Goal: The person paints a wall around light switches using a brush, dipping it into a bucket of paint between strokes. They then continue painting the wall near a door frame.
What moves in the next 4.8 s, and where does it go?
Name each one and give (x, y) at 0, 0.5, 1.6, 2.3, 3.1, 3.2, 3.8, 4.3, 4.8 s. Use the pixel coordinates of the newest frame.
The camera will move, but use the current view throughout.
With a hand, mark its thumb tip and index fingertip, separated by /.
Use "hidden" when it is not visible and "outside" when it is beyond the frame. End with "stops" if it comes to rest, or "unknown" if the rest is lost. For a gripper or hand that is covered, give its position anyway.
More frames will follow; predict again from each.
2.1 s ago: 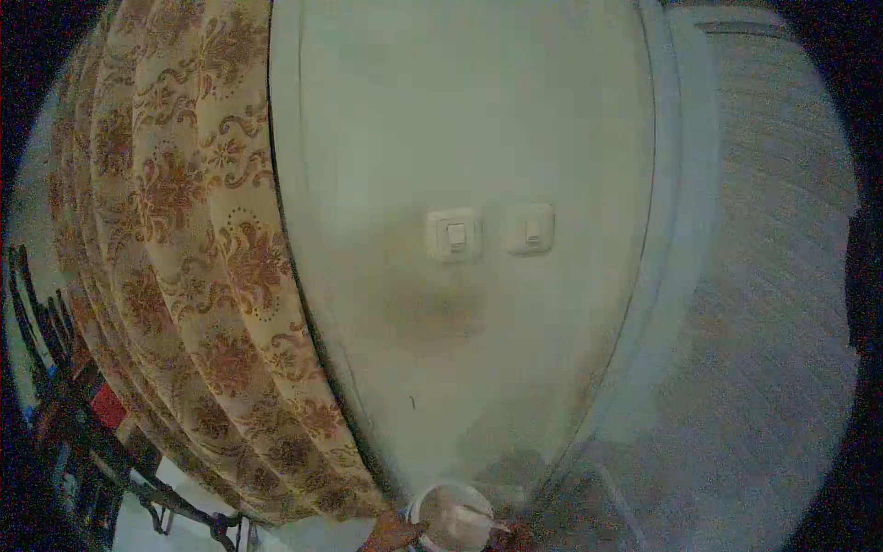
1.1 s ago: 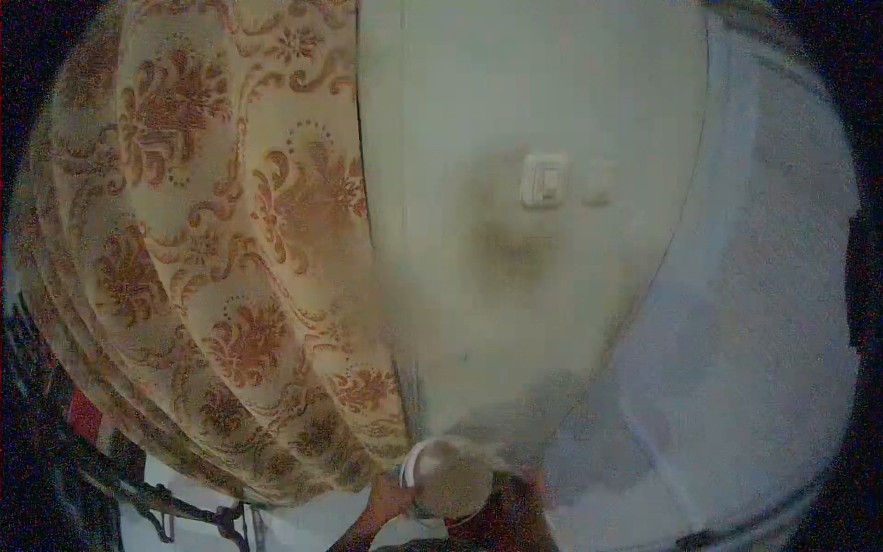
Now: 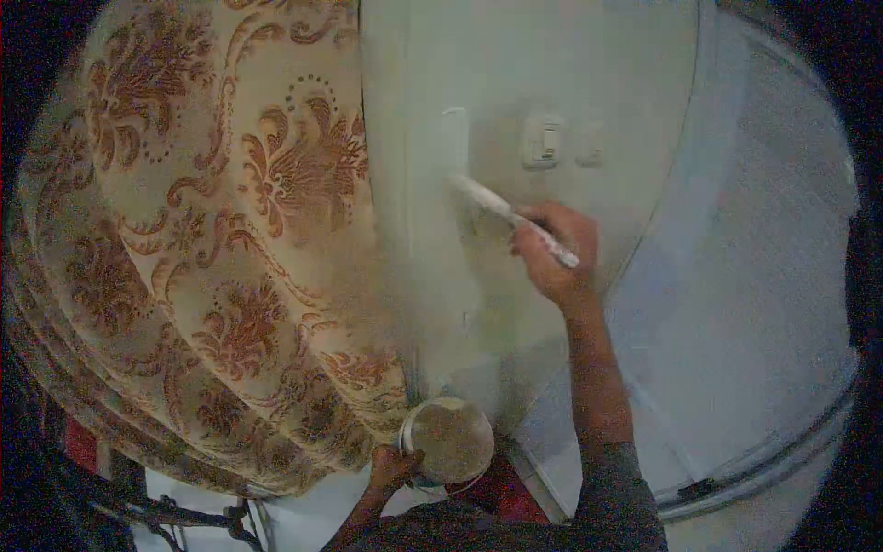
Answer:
white paintbrush: (512, 217) (503, 227) (486, 171) (464, 219) (462, 310) (473, 307) (522, 149) (520, 168) (544, 154)
right hand: (519, 226)/(520, 210) (511, 233)/(515, 223) (497, 202)/(506, 183) (470, 244)/(477, 224) (464, 329)/(472, 316) (476, 327)/(483, 313) (542, 160)/(534, 151) (522, 173)/(533, 180) (540, 159)/(552, 167)

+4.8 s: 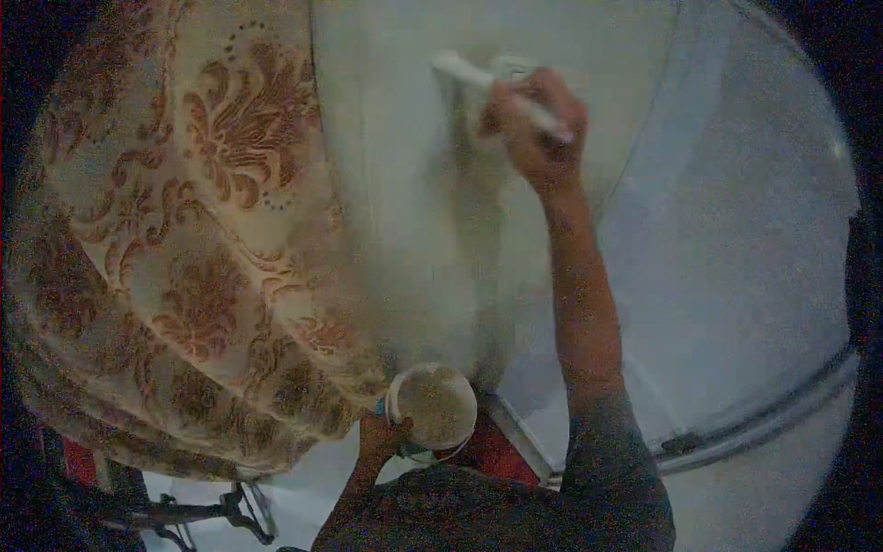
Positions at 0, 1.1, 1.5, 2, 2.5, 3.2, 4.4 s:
white paintbrush: (502, 92) (472, 101) (497, 144) (461, 214) (459, 214) (434, 270) (413, 265)
right hand: (498, 98)/(512, 107) (469, 98)/(487, 104) (483, 146)/(500, 156) (462, 209)/(475, 213) (448, 207)/(464, 205) (429, 271)/(443, 266) (411, 277)/(424, 269)

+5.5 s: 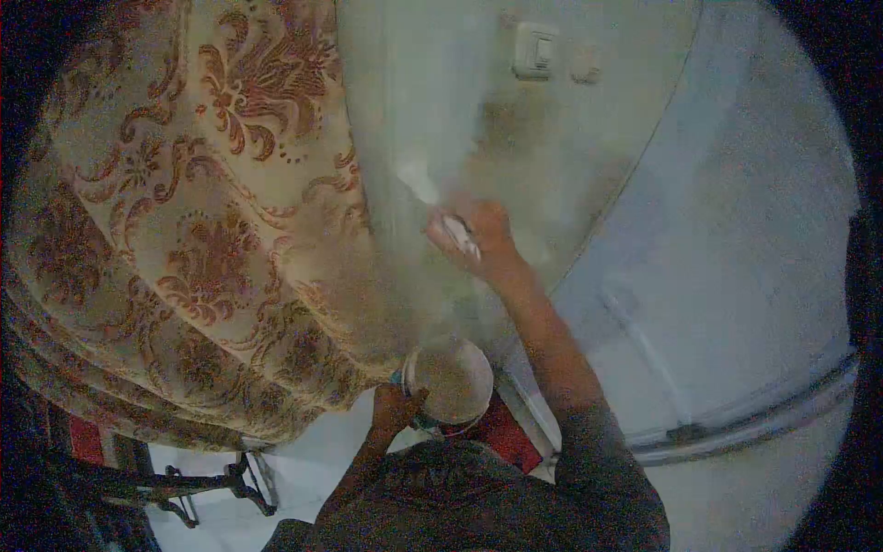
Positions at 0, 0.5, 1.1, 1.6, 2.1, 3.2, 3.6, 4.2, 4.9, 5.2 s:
white paintbrush: (439, 208) (455, 155) (473, 184) (441, 244) (433, 245) (431, 277) (535, 78) (509, 171) (489, 201) (493, 79)
right hand: (429, 227)/(440, 215) (453, 182)/(462, 172) (472, 204)/(477, 179) (451, 266)/(439, 237) (444, 271)/(435, 242) (438, 305)/(435, 287) (539, 109)/(541, 77) (512, 182)/(508, 162) (490, 211)/(486, 190) (492, 109)/(493, 76)

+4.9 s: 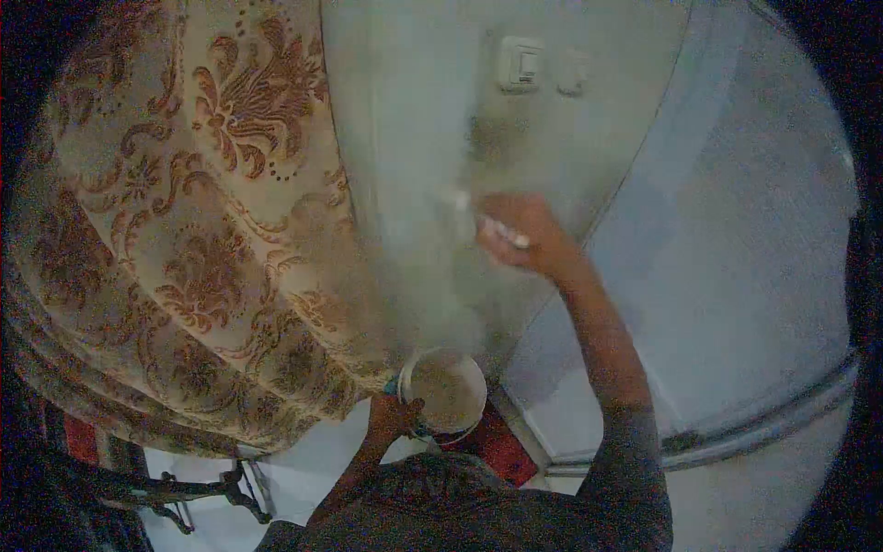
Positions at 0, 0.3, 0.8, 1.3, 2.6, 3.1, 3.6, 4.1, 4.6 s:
white paintbrush: (481, 218) (484, 99) (480, 235) (460, 269) (539, 54) (573, 82) (537, 20) (541, 46) (519, 122)
left hand: (421, 403)/(403, 413) (420, 407)/(400, 416) (421, 399)/(404, 414) (419, 399)/(403, 413) (431, 406)/(419, 421) (432, 407)/(415, 421) (423, 408)/(402, 419) (419, 409)/(403, 420) (425, 410)/(409, 413)
right hand: (482, 229)/(478, 208) (484, 129)/(485, 95) (481, 255)/(476, 236) (466, 286)/(461, 266) (546, 66)/(541, 47) (587, 93)/(564, 87) (572, 25)/(548, 11) (546, 61)/(549, 34) (531, 144)/(523, 106)

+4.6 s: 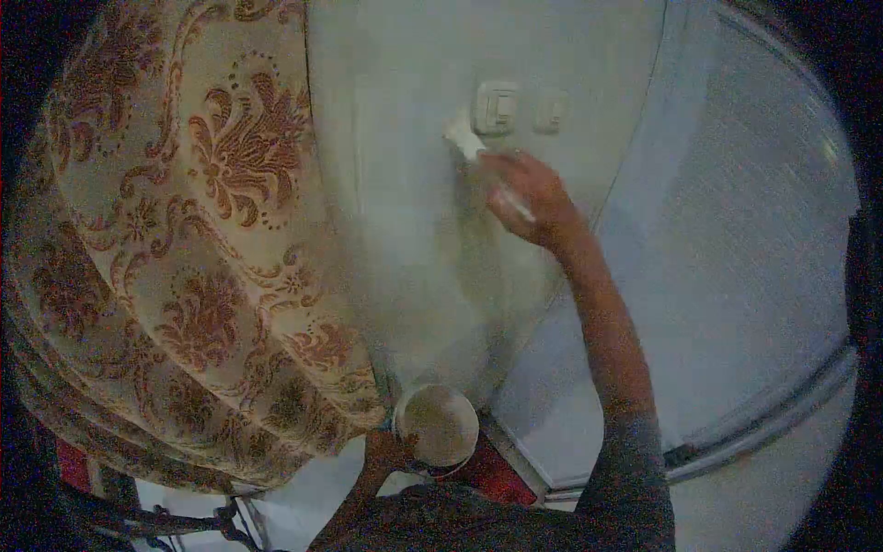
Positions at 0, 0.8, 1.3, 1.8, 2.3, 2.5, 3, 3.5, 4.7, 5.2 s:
white paint bucket: (435, 429) (441, 428) (435, 434) (438, 428) (447, 424) (448, 425) (441, 422) (431, 420) (438, 411) (463, 383)
white paintbrush: (486, 166) (519, 159) (535, 75) (492, 84) (514, 118) (496, 93) (487, 123) (488, 192) (526, 323) (471, 367)
left hand: (416, 438)/(402, 442) (422, 438)/(406, 453) (417, 449)/(398, 451) (419, 438)/(398, 445) (426, 433)/(406, 439) (427, 439)/(412, 441) (422, 436)/(403, 446) (415, 430)/(396, 410) (409, 421)/(398, 431) (412, 409)/(406, 411)
right hand: (498, 185)/(488, 151) (534, 157)/(513, 153) (539, 95)/(543, 73) (492, 94)/(492, 84) (514, 128)/(512, 116) (503, 106)/(503, 94) (483, 143)/(490, 119) (491, 207)/(485, 185) (525, 325)/(520, 325) (466, 384)/(463, 372)

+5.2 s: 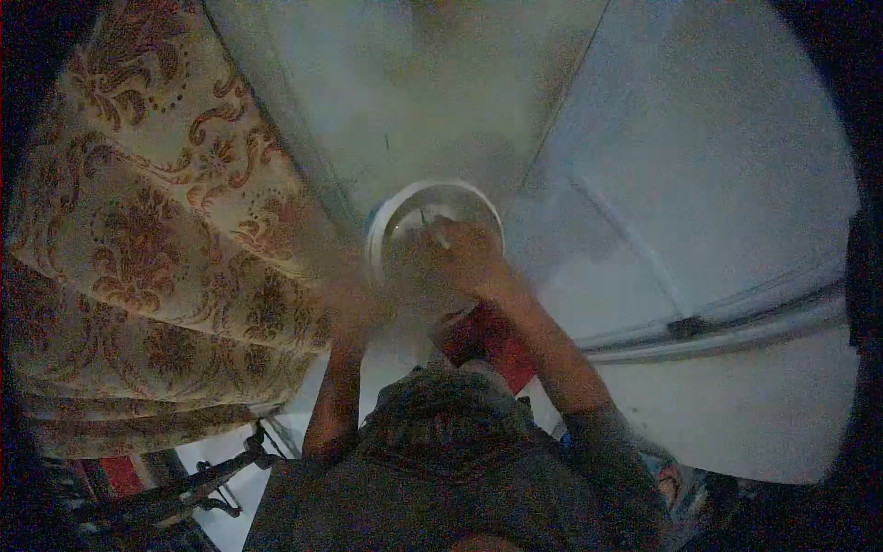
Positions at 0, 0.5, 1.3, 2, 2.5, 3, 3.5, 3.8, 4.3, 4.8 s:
white paint bucket: (433, 250) (438, 254) (441, 267) (444, 288) (432, 280) (436, 281) (434, 289) (424, 289) (439, 312) (449, 317)
white paintbrush: (436, 230) (436, 240) (477, 260) (541, 119) (466, 47) (446, 67) (436, 85) (424, 28) (418, 30) (387, 52)
left hand: (382, 287)/(377, 290) (387, 283)/(379, 283) (398, 291)/(387, 287) (409, 313)/(400, 329) (406, 300)/(388, 319) (413, 301)/(394, 318) (396, 303)/(381, 320) (399, 305)/(379, 322) (416, 319)/(388, 303) (419, 334)/(392, 321)
right hand: (433, 251)/(428, 237) (436, 255)/(437, 245) (521, 271)/(496, 269) (581, 157)/(552, 128) (477, 92)/(481, 50) (467, 99)/(453, 59) (458, 116)/(441, 78) (442, 78)/(430, 31) (456, 115)/(449, 45) (420, 130)/(402, 68)

